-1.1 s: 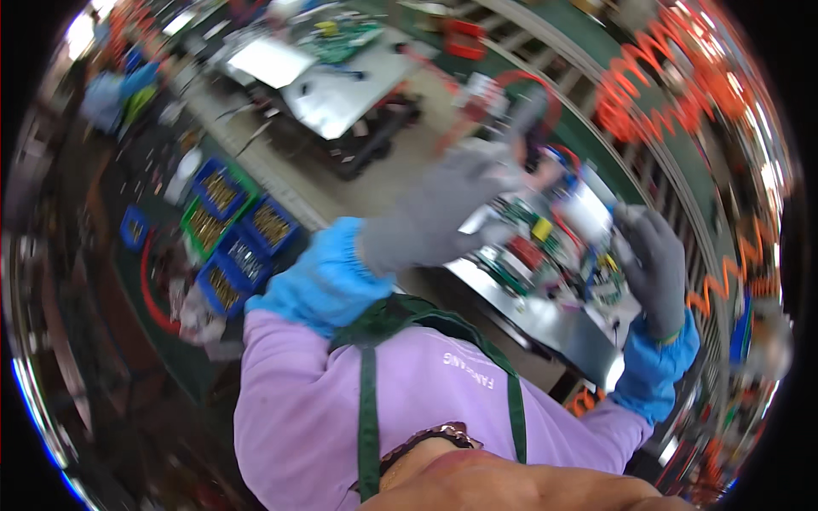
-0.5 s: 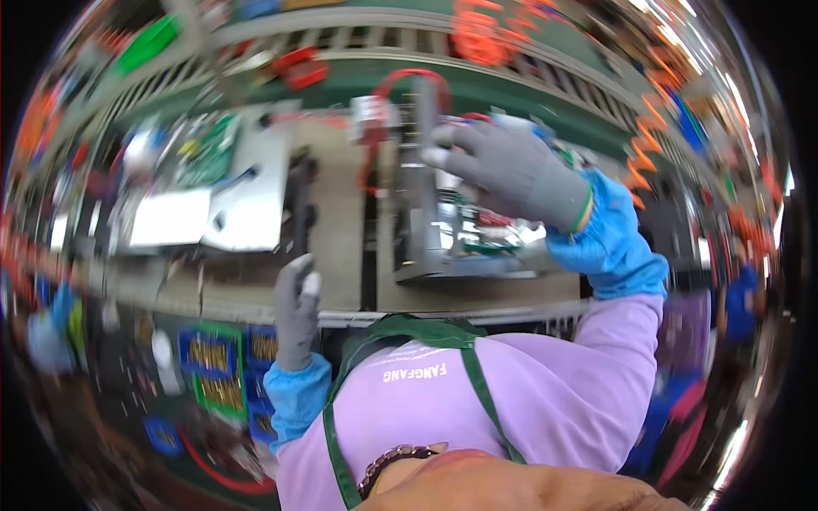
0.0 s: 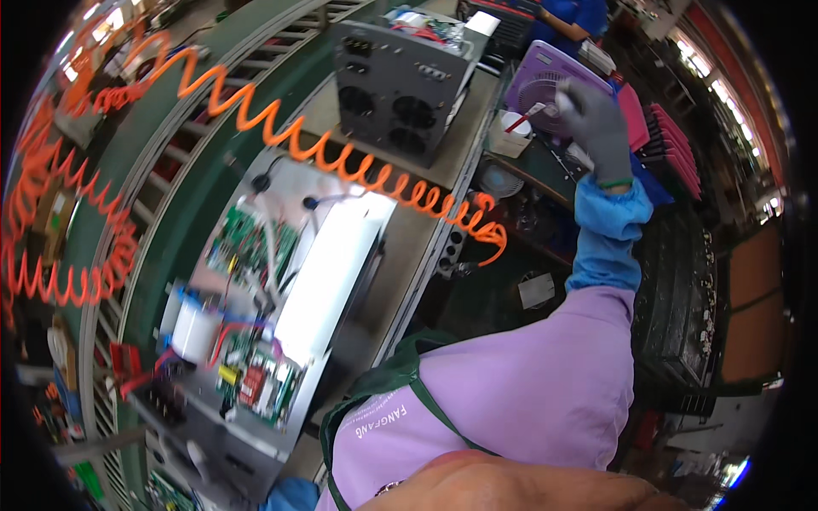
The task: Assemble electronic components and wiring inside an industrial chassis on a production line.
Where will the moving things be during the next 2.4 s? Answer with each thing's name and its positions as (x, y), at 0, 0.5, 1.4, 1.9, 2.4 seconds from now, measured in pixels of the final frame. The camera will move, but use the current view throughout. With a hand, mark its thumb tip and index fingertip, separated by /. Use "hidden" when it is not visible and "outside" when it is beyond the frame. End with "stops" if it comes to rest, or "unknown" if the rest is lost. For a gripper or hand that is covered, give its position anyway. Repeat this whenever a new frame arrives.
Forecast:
red-handled brush: (521, 120) (521, 120) (536, 132) (537, 155) (553, 120)
left hand: (179, 423)/(165, 408) (178, 333)/(170, 329) (159, 359)/(162, 359) (162, 374)/(169, 376) (191, 448)/(181, 453)
right hand: (559, 95)/(557, 84) (500, 141)/(507, 120) (528, 123)/(526, 128) (539, 146)/(532, 145) (565, 130)/(561, 132)

